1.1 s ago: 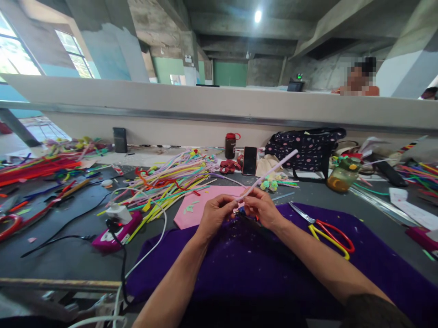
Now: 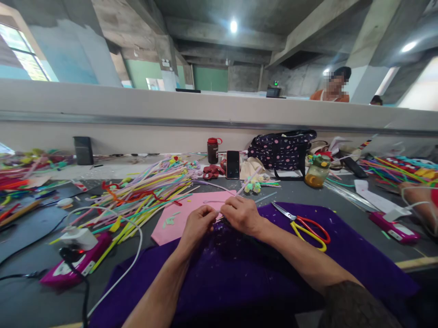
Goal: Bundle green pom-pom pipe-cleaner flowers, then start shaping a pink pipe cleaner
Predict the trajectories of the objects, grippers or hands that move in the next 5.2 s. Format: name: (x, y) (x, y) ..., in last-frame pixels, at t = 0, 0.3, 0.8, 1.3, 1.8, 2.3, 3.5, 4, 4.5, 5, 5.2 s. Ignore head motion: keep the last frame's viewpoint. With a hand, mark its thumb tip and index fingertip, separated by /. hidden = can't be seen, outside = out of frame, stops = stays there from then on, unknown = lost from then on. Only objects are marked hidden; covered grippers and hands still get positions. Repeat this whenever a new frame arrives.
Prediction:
pale pink pipe cleaner: (239, 192) (245, 192) (256, 192) hidden hidden hidden (222, 276) (221, 283) (186, 266) (200, 261) (197, 261)
left hand: (219, 213)/(215, 219) (221, 216)/(218, 220) (224, 219)/(222, 225) (224, 219)/(223, 223) (222, 216)/(223, 223) (223, 218)/(222, 222) (217, 211)/(217, 220) (221, 221)/(218, 229) (224, 220)/(224, 225) (223, 216)/(223, 218) (220, 213)/(220, 215)
right hand: (224, 212)/(224, 213) (223, 215)/(222, 215) (225, 217)/(223, 216) (226, 213)/(226, 215) (227, 210)/(225, 214) (228, 216)/(224, 218) (220, 214)/(221, 215) (221, 225)/(219, 219) (226, 221)/(226, 220) (225, 213)/(222, 214) (224, 213)/(219, 215)

